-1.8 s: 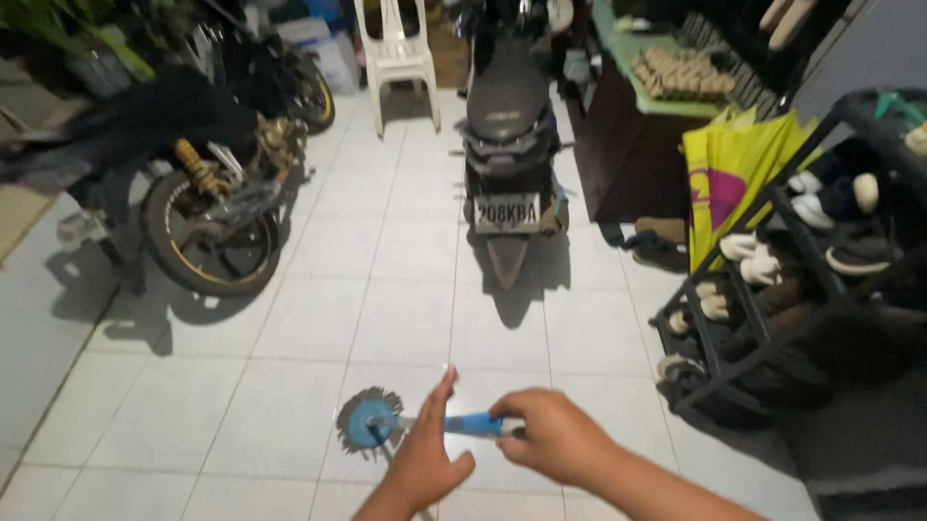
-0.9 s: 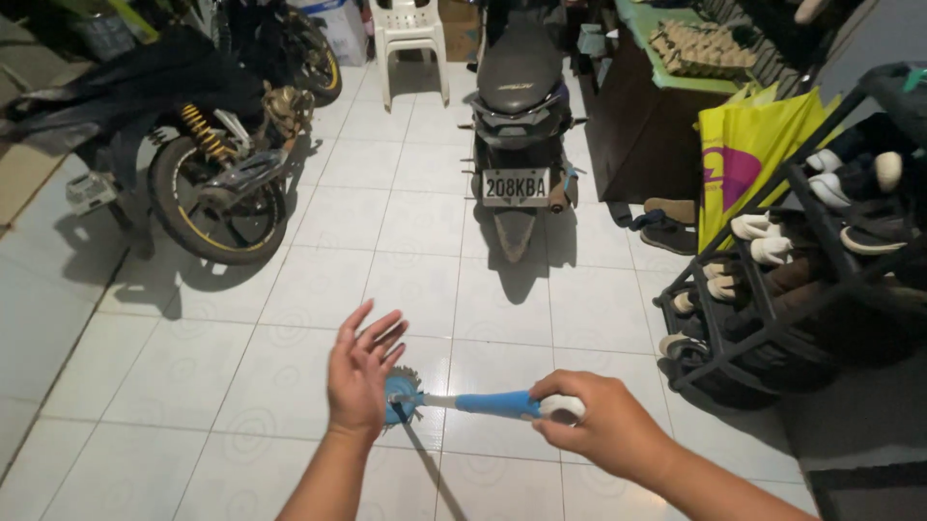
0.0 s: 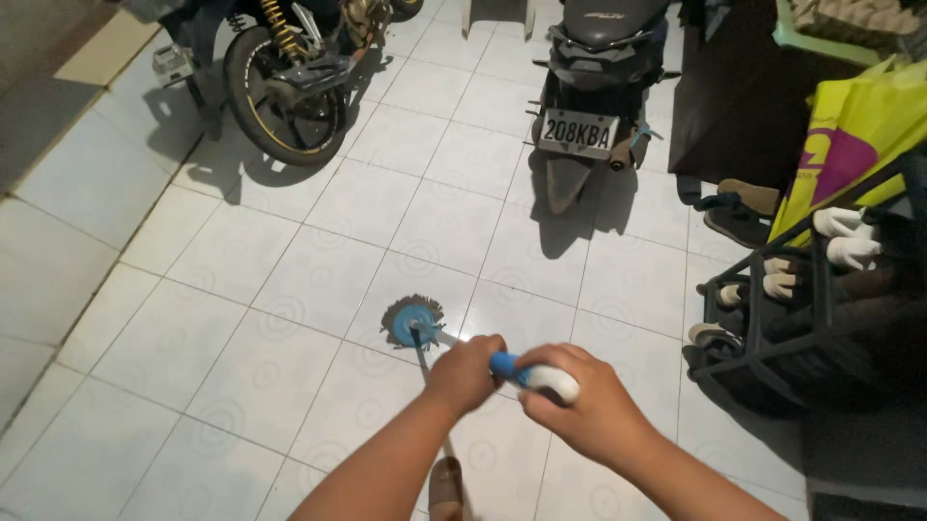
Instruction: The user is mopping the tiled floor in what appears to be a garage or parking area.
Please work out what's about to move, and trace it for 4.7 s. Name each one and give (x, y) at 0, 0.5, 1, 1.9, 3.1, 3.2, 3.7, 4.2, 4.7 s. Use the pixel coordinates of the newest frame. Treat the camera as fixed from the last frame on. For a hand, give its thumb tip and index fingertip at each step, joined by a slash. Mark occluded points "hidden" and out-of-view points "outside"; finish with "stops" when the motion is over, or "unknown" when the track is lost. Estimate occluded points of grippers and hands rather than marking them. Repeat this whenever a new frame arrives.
blue spin mop: (452, 343) (460, 359) (511, 381) (214, 371) (472, 415) (472, 414) (381, 386) (213, 362) (250, 370)
left hand: (501, 375)/(499, 357) (524, 389)/(515, 372) (573, 422)/(569, 405) (302, 384)/(290, 375) (559, 433)/(545, 410) (551, 429)/(543, 407) (453, 402)/(450, 388) (293, 377)/(288, 368) (343, 383)/(328, 364)
right hand: (526, 398)/(522, 363) (546, 424)/(539, 388) (624, 442)/(615, 421) (259, 414)/(261, 391) (593, 449)/(581, 423) (586, 446)/(578, 425) (470, 426)/(467, 408) (234, 411)/(235, 387) (275, 407)/(281, 391)

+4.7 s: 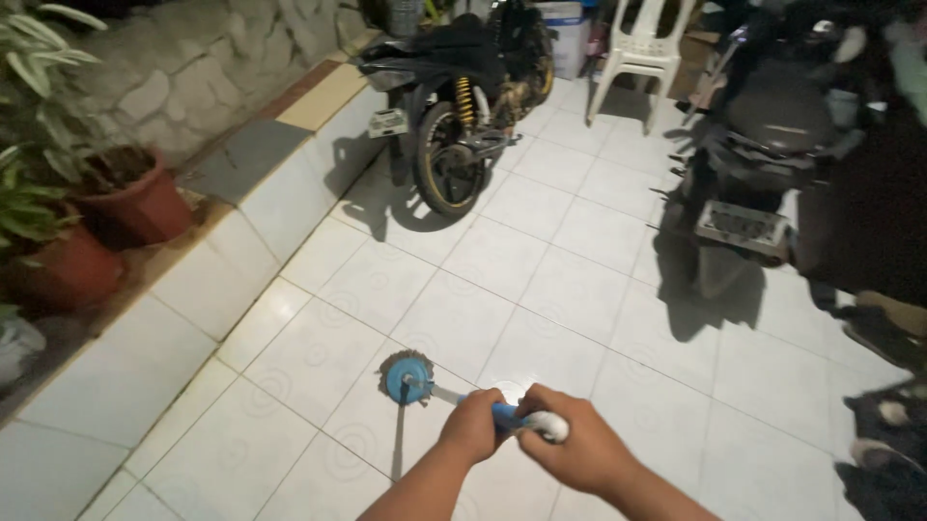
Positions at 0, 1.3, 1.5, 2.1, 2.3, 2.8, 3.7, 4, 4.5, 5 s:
blue spin mop: (458, 399) (440, 424) (383, 400) (407, 379) (520, 404) (586, 392) (687, 392) (688, 373) (603, 329) (499, 278)
left hand: (511, 429)/(500, 409) (502, 441)/(497, 435) (443, 412)/(438, 407) (459, 409)/(456, 400) (572, 468)/(571, 442) (613, 448)/(615, 438) (735, 459)/(725, 430) (727, 441)/(723, 416) (645, 382)/(639, 363) (533, 321)/(529, 305)
right hand: (522, 434)/(520, 422) (530, 451)/(526, 436) (449, 421)/(447, 404) (469, 413)/(467, 398) (608, 483)/(614, 467) (642, 472)/(647, 460) (779, 453)/(788, 446) (776, 429)/(777, 414) (676, 363)/(677, 354) (548, 300)/(552, 296)

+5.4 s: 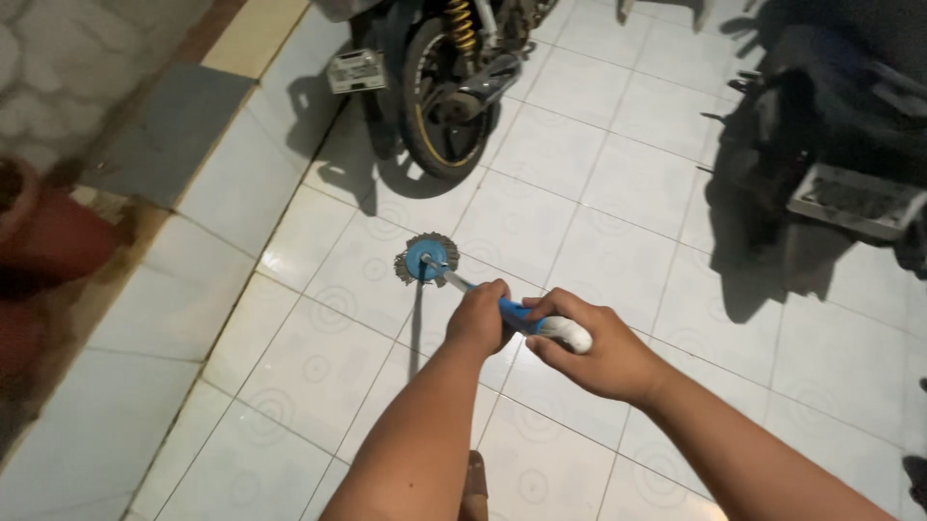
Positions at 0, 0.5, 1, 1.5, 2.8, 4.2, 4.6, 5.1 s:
blue spin mop: (466, 288) (375, 357) (480, 434) (615, 454) (327, 440) outside outside (308, 501)
left hand: (509, 317)/(503, 303) (423, 384)/(422, 362) (536, 433)/(528, 425) (675, 493)/(662, 470) (394, 416)/(400, 420) outside outside (404, 502)/(399, 485)
right hand: (529, 344)/(531, 326) (430, 431)/(428, 407) outside/(579, 492) outside outside/(374, 505) outside outside outside

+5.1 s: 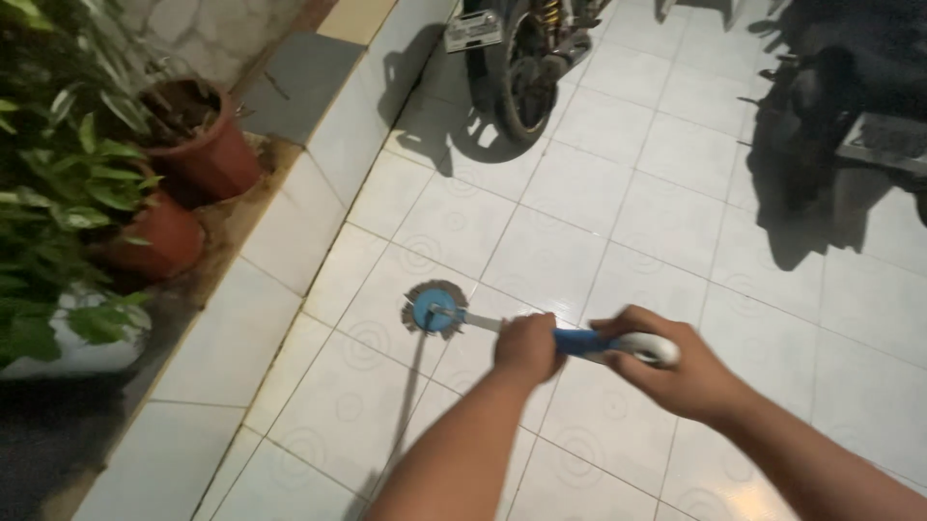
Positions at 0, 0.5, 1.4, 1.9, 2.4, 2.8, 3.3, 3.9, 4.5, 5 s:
blue spin mop: (495, 326) (404, 300) (653, 461) outside (649, 478) (518, 395) (444, 389) (519, 451) outside outside
left hand: (558, 349)/(551, 336) (451, 309)/(447, 312) (702, 513)/(691, 484) outside outside (587, 440)/(585, 420) (493, 420)/(491, 399) (548, 479)/(545, 461) outside outside
right hand: (608, 355)/(606, 343) (464, 325)/(462, 309) outside outside outside (645, 469)/(647, 454) (512, 471)/(513, 436) outside outside outside

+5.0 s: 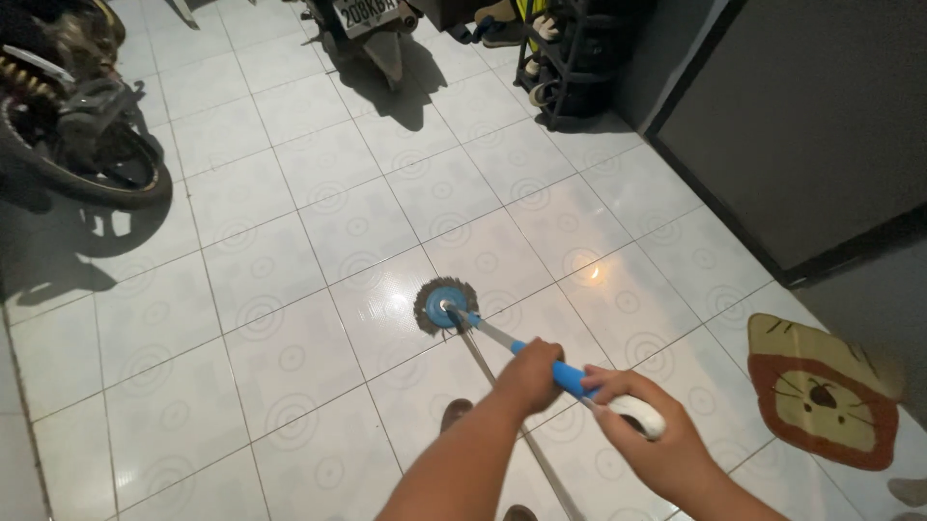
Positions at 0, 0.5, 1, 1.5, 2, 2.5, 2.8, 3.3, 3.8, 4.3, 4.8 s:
blue spin mop: (516, 346) (441, 263) (468, 253) (549, 285) (614, 328) (560, 278) (533, 247) (552, 252) (673, 302) (703, 289) (634, 223)
left hand: (564, 379)/(558, 369) (482, 298)/(477, 291) (515, 293)/(503, 275) (595, 324)/(581, 311) (654, 370)/(644, 350) (588, 317)/(582, 305) (554, 285)/(550, 275) (571, 292)/(567, 282) (702, 341)/(699, 327) (731, 326)/(725, 313) (651, 265)/(645, 257)
right hand: (602, 411)/(600, 406) (482, 303)/(485, 296) (530, 287)/(526, 279) (634, 326)/(634, 319) (711, 383)/(708, 376) (635, 324)/(637, 317) (592, 283)/(594, 275) (621, 300)/(621, 290) (801, 353)/(794, 342) (813, 331)/(811, 328) (718, 255)/(719, 251)

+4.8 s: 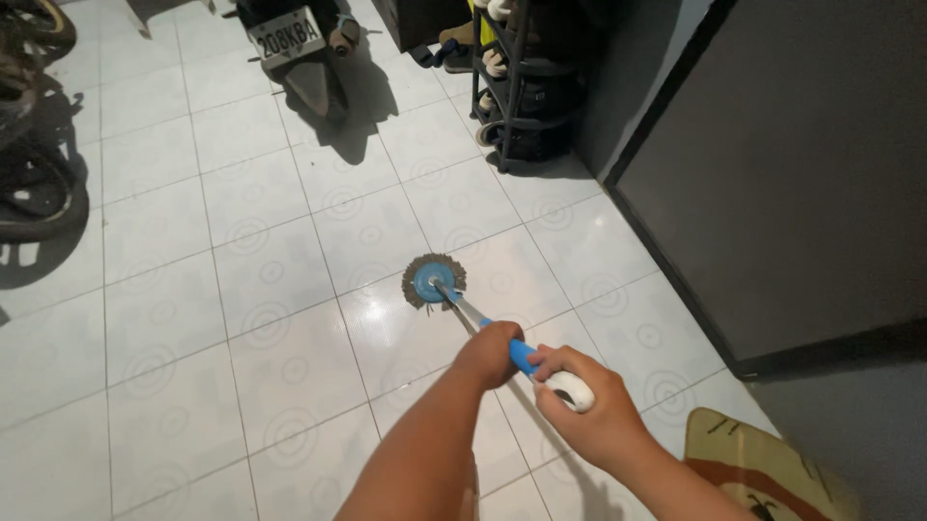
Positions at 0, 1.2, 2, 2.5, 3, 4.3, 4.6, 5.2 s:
blue spin mop: (484, 323) (587, 372) (583, 344) (526, 277) (552, 282) (551, 272) (447, 268) (382, 356)
left hand: (520, 361)/(515, 351) (639, 412)/(631, 389) (612, 393)/(614, 376) (552, 322)/(553, 309) (583, 329)/(585, 314) (584, 317)/(587, 305) (486, 309)/(486, 296) (439, 370)/(429, 358)
right hand: (539, 392)/(544, 385) (683, 425)/(687, 418) (668, 418)/(666, 395) (577, 328)/(580, 311) (620, 338)/(624, 321) (629, 328)/(627, 312) (508, 311)/(508, 291) (459, 390)/(452, 369)

